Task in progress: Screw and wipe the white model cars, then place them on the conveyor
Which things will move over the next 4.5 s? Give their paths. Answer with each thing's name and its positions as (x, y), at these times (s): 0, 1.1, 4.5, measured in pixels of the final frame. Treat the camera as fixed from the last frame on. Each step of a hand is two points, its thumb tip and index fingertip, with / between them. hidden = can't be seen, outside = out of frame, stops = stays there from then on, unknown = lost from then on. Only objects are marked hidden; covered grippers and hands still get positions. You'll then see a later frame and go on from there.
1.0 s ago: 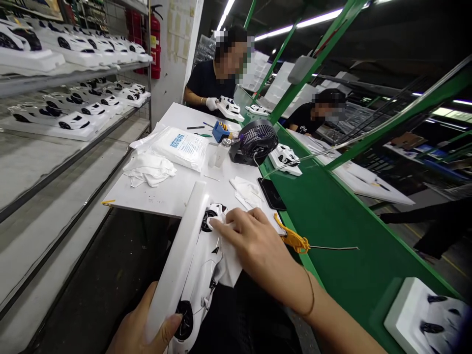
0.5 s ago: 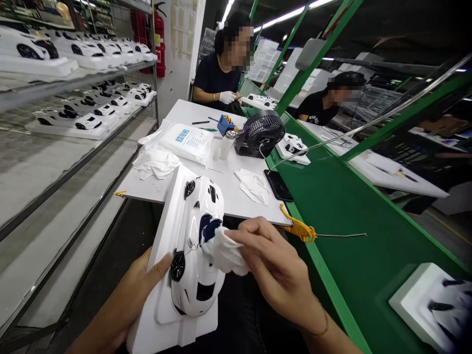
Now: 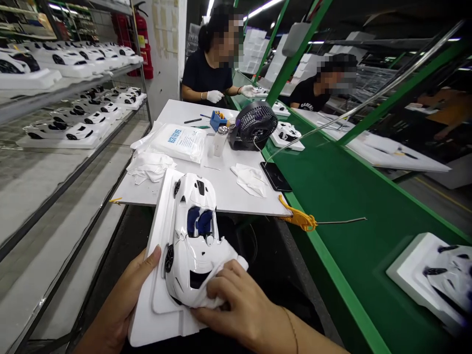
white model car on foam base: (192, 246) (180, 240) hidden
white wiping cloth: (221, 278) (184, 260) hidden
left hand: (167, 247)/(174, 238) (168, 262)/(181, 263) unknown
right hand: (208, 307)/(197, 307) (191, 274)/(180, 257) unknown

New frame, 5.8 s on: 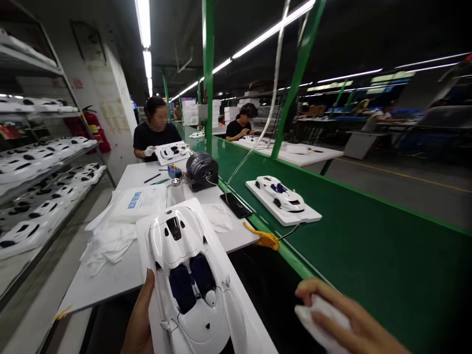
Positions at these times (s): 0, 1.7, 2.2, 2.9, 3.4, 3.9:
white model car on foam base: (195, 285) hidden outside outside outside (167, 327)
white wiping cloth: hidden (165, 297) (167, 269) (184, 276) (182, 298) (184, 305)

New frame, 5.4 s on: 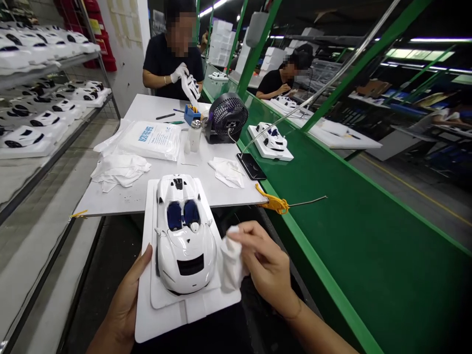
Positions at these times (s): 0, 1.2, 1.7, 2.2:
white model car on foam base: (183, 236) (179, 239) (169, 245) (160, 251)
white wiping cloth: (232, 258) (230, 255) (194, 264) (196, 213)
right hand: (240, 244)/(223, 240) (235, 258)/(222, 244) (196, 244)/(191, 241) (201, 212)/(190, 206)

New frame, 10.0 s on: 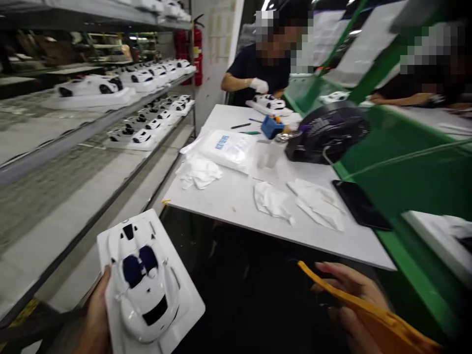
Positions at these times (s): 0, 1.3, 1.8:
white model car on foam base: (145, 280) (140, 270) (139, 271)
yellow air blow gun: (376, 317) (185, 283) (189, 276)
left hand: (115, 268)/(127, 263) (120, 255)/(124, 251) (120, 255)/(122, 251)
right hand: (331, 298)/(331, 266) (194, 285)/(193, 283) (201, 277)/(199, 276)

